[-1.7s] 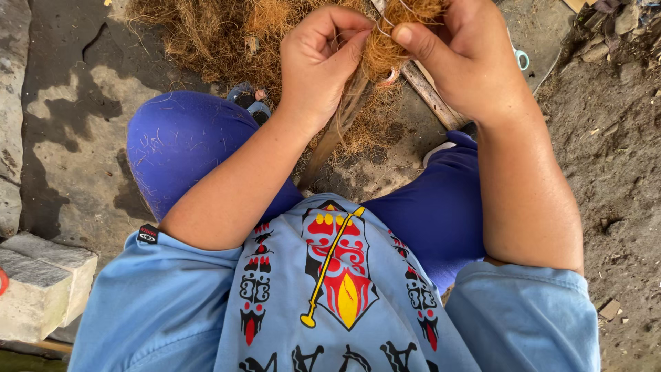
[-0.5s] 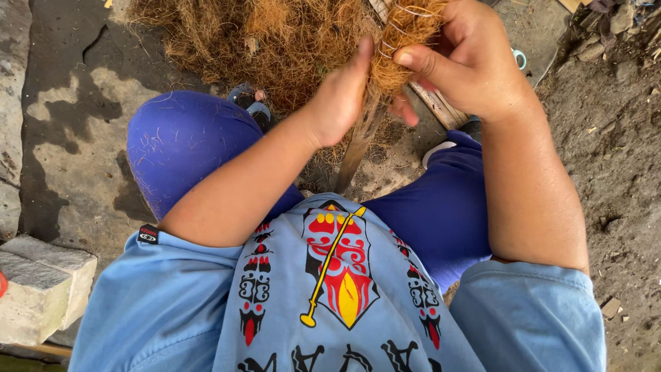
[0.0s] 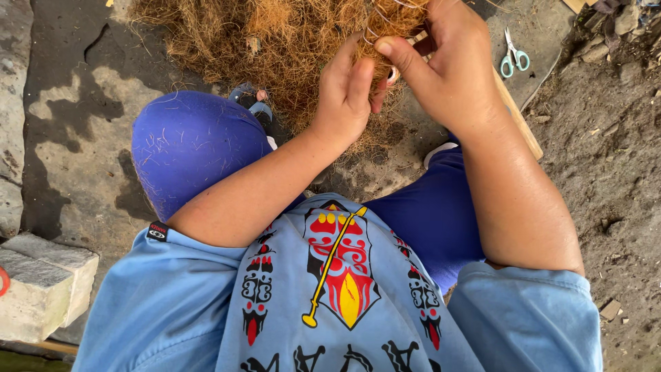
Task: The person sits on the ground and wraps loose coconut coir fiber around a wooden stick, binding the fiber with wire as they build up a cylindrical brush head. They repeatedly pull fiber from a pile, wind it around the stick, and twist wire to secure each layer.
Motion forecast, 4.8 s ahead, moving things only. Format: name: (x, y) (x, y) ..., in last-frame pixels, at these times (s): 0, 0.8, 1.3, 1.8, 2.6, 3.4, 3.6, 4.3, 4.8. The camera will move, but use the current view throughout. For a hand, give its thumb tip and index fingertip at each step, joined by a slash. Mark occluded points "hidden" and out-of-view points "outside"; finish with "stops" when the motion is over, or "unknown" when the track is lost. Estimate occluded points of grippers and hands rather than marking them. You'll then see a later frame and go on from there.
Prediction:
coir-wrapped wooden stick: (380, 43) (362, 35) (396, 64) (403, 62) (365, 29) (394, 50) (396, 50) (385, 34) (361, 18)
white binding string: (376, 23) (375, 35) (402, 53) (409, 52) (382, 28) (396, 43) (398, 42) (414, 8) (388, 16)
left hand: (369, 61)/(382, 36) (356, 33)/(372, 22) (373, 42)/(397, 93) (377, 45)/(400, 89) (369, 37)/(383, 23) (372, 38)/(397, 98) (372, 33)/(399, 95) (401, 59)/outside (353, 25)/(384, 11)
right hand: (385, 40)/(404, 22) (394, 52)/(416, 70) (408, 57)/(405, 43) (405, 58)/(401, 43) (411, 34)/(419, 40) (415, 64)/(408, 41) (401, 57)/(393, 33) (396, 33)/(405, 17) (439, 47)/(434, 65)

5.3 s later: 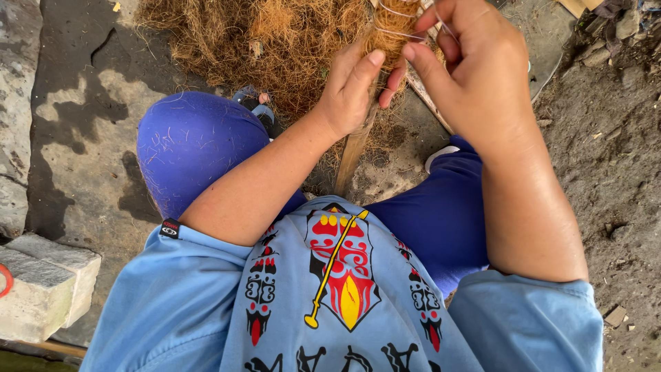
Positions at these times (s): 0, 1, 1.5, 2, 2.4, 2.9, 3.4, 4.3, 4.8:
coir-wrapped wooden stick: (387, 39) (398, 47) (392, 41) (389, 41) (392, 41) (396, 47) (437, 47) (441, 69) (455, 87)
white binding string: (411, 37) (426, 22) (409, 42) (416, 30) (419, 26) (417, 40) (453, 32) (446, 65) (458, 85)
left hand: (379, 48)/(410, 41) (378, 53)/(414, 35) (391, 45)/(410, 35) (383, 40)/(401, 58) (384, 36)/(400, 59) (388, 48)/(400, 66) (435, 52)/(445, 65) (335, 37)/(338, 35) unknown
right hand: (418, 51)/(433, 32) (420, 34)/(415, 26) (417, 52)/(434, 58) (405, 48)/(417, 53) (409, 44)/(405, 36) (399, 57)/(407, 46) (444, 50)/(440, 31) (419, 102)/(426, 81) (430, 118)/(438, 101)

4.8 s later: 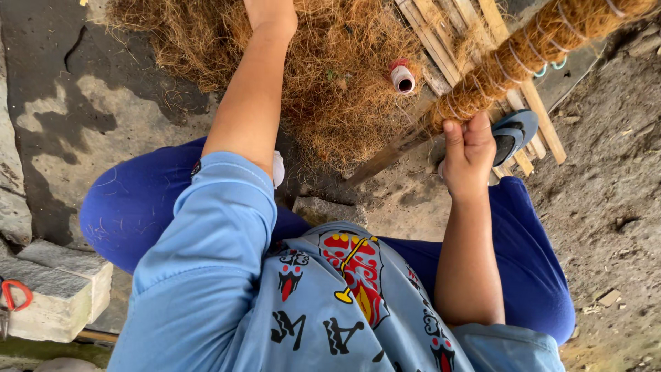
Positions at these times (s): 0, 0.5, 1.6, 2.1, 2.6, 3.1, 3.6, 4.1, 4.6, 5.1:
coir-wrapped wooden stick: (477, 89) (481, 84) (462, 79) (456, 75) (444, 68) (436, 93) (433, 91) (441, 91) (454, 91) (453, 90)
white binding string: (481, 87) (485, 78) (466, 75) (463, 66) (450, 59) (437, 93) (434, 92) (443, 92) (456, 91) (455, 90)
clump of loose coir fiber: hidden hidden (292, 29) (315, 32) (340, 60) (365, 70) (371, 80) (368, 88) (373, 99) (391, 114)
right hand: (447, 123)/(457, 103) (452, 112)/(467, 88) (443, 106)/(451, 91) (438, 99)/(447, 80) (429, 99)/(436, 89) (426, 117)/(428, 95) (425, 112)/(426, 89) (432, 111)/(435, 81) (450, 109)/(458, 73) (451, 108)/(454, 74)

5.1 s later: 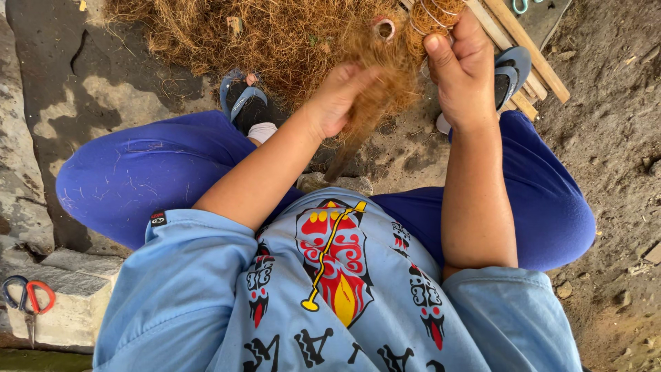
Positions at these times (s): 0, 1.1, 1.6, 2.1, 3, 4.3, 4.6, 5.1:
coir-wrapped wooden stick: (432, 21) (398, 35) (393, 34) (396, 33) (405, 34) (401, 36) (400, 37) (395, 37)
white binding string: (434, 21) (406, 33) (404, 26) (406, 21) (415, 21) (415, 20) (414, 21) (408, 19)
clump of loose coir fiber: (380, 74) (367, 62) (371, 83) (378, 79) (380, 79) (383, 80) (381, 85) (373, 83)
left hand: (377, 69)/(388, 65) (396, 79)/(392, 61) (350, 58)/(385, 58) (355, 44)/(376, 48) (370, 89)/(360, 70) (355, 66)/(359, 68) (356, 82)/(370, 71) (384, 118)/(385, 88)
right hand: (433, 38)/(431, 6) (393, 79)/(399, 31) (390, 88)/(392, 36) (392, 73)/(388, 43) (405, 69)/(404, 57) (401, 73)/(398, 55) (399, 74)/(395, 53) (395, 72)/(390, 52)

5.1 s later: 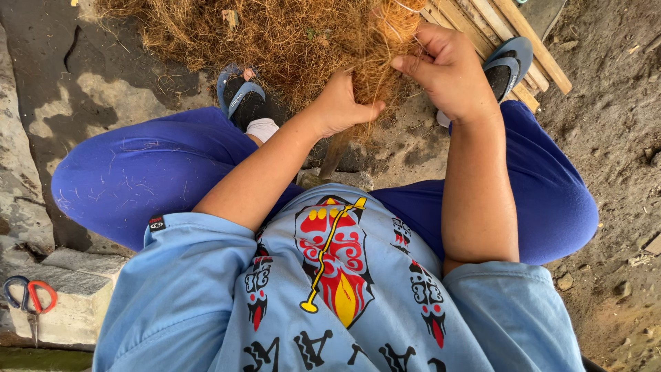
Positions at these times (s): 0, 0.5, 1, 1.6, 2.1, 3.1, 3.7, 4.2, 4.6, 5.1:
clump of loose coir fiber: (372, 76) (373, 72) (374, 70) (375, 66) (382, 69) (375, 67) (370, 63) (376, 70) (369, 68) (366, 76)
left hand: (383, 112)/(384, 81) (358, 76)/(355, 64) (360, 73)/(361, 57) (355, 71)/(352, 40) (367, 106)/(400, 96) (347, 60)/(345, 49) (347, 57)/(341, 39) (362, 67)/(353, 51) (373, 76)/(383, 66) (367, 66)/(373, 82)
right hand: (394, 65)/(389, 45) (400, 56)/(402, 49) (400, 57)/(395, 34) (403, 55)/(417, 65) (403, 48)/(405, 52) (397, 49)/(397, 48) (393, 52)/(394, 50) (391, 54)/(388, 46) (388, 62)/(381, 48) (377, 87)/(389, 64)

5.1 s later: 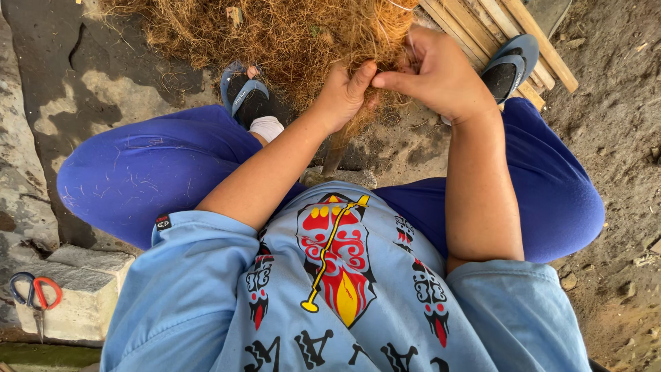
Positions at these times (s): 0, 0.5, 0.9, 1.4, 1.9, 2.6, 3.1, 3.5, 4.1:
white binding string: (401, 7) (395, 18) (404, 13) (401, 18) (393, 16) (387, 19) (383, 23) (394, 14) (396, 15)
clump of loose coir fiber: (370, 74) (367, 90) (367, 85) (377, 90) (370, 93) (367, 92) (359, 92) (375, 88) (370, 96)
left hand: (371, 63)/(377, 80) (361, 68)/(373, 68) (333, 75)/(307, 17) (385, 61)/(376, 24) (373, 55)/(385, 42) (359, 45)/(358, 25) (327, 33)/(353, 1) (393, 84)/(351, 26) (385, 77)/(383, 39)
right hand: (381, 85)/(393, 62) (372, 80)/(387, 75) (381, 75)/(406, 73) (383, 72)/(382, 62) (371, 72)/(376, 68) (367, 72)/(368, 63) (364, 76)/(363, 70) (371, 59)/(371, 55) (373, 61)/(382, 66)

